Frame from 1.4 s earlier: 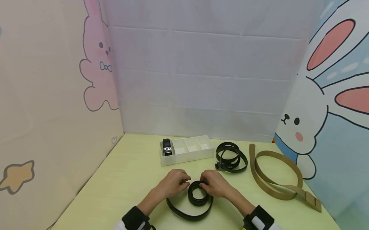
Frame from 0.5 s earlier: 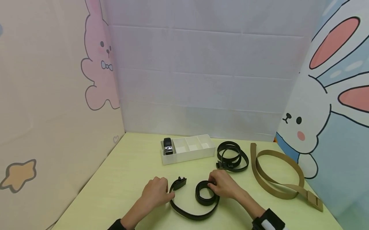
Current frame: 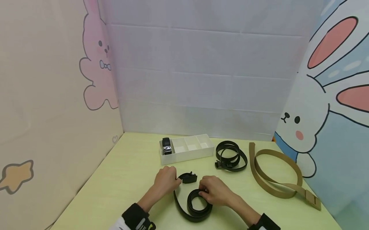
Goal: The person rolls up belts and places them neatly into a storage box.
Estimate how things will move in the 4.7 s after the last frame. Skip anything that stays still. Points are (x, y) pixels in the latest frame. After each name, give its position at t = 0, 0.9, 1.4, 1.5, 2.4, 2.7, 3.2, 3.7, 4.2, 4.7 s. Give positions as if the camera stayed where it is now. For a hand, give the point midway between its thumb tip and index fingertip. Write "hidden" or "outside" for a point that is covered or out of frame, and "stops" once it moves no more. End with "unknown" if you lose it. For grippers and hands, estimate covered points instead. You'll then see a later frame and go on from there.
black belt with dark buckle: (193, 201) (193, 205) (193, 202) (193, 201) (193, 206) (193, 206) (194, 206) (195, 203) (193, 198) (192, 190)
left hand: (174, 181) (184, 192) (179, 196) (178, 194) (190, 191) (193, 193) (191, 196) (191, 195) (188, 190) (186, 183)
right hand: (199, 193) (196, 197) (198, 196) (199, 196) (195, 195) (195, 195) (196, 192) (208, 190) stops

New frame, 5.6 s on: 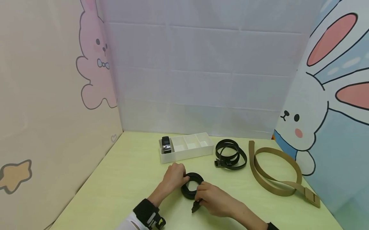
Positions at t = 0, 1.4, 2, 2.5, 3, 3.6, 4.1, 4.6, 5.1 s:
black belt with dark buckle: (193, 187) (195, 189) (194, 190) (194, 191) (197, 189) (199, 188) (196, 185) (197, 169) (189, 143)
left hand: (184, 179) (186, 180) (186, 181) (190, 180) (198, 201) (195, 199) (196, 189) (197, 170) (189, 145)
right hand: (197, 204) (205, 182) (202, 186) (202, 187) (202, 187) (202, 187) (202, 177) (202, 163) (194, 141)

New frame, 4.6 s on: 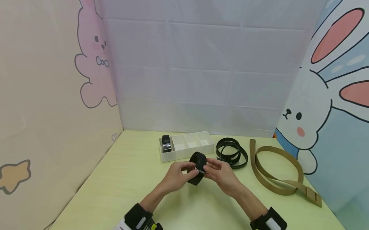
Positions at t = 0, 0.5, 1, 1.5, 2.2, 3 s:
black belt with dark buckle: (197, 168) (190, 142) (184, 134) (181, 134) (182, 141) (181, 142)
left hand: (198, 169) (189, 145) (183, 134) (180, 135) (180, 144) (180, 146)
right hand: (203, 163) (194, 140) (186, 133) (184, 134) (182, 143) (183, 145)

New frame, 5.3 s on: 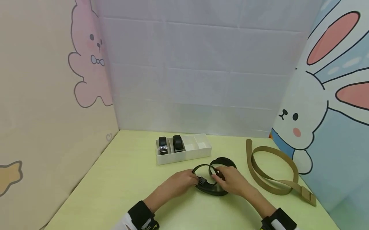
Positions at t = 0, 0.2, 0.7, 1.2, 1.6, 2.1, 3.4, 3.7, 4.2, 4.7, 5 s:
black belt with metal buckle: (212, 177) (206, 183) (202, 186) (202, 187) (202, 188) (202, 190) (193, 187) (193, 187) (191, 187) (187, 185) (187, 185)
left hand: (195, 185) (188, 191) (185, 196) (193, 175) (190, 175) (192, 168) (156, 175) (158, 172) (159, 171) (155, 166) (160, 166)
right hand: (214, 176) (208, 182) (203, 183) (203, 182) (203, 177) (195, 173) (219, 169) (224, 171) (214, 173) (213, 179) (211, 180)

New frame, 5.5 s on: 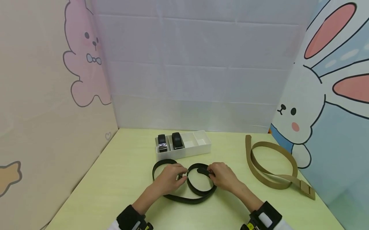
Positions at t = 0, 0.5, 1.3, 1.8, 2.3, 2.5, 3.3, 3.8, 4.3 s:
black belt with metal buckle: (189, 183) (188, 189) (188, 190) (193, 187) (194, 185) (194, 186) (192, 189) stops
left hand: (187, 175) (198, 179) (201, 178) (194, 172) (186, 171) (186, 171) (192, 173) (197, 175) (197, 175)
right hand: (208, 174) (201, 178) (205, 173) (215, 176) (227, 181) (225, 184) (202, 176) stops

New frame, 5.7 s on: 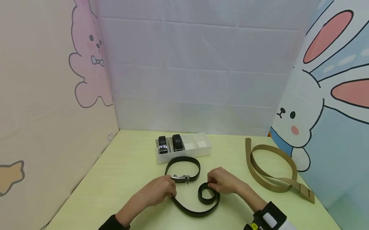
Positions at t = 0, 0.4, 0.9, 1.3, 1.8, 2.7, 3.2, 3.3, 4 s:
black belt with metal buckle: (194, 187) (197, 185) (199, 184) (199, 184) (199, 185) (199, 175) (198, 181) (195, 183) (199, 192)
left hand: (173, 197) (183, 177) (189, 171) (198, 183) (196, 187) (177, 178) (177, 177) (179, 177) (187, 176)
right hand: (208, 185) (204, 189) (202, 188) (201, 187) (202, 181) (233, 185) (213, 206) (201, 209) (199, 171)

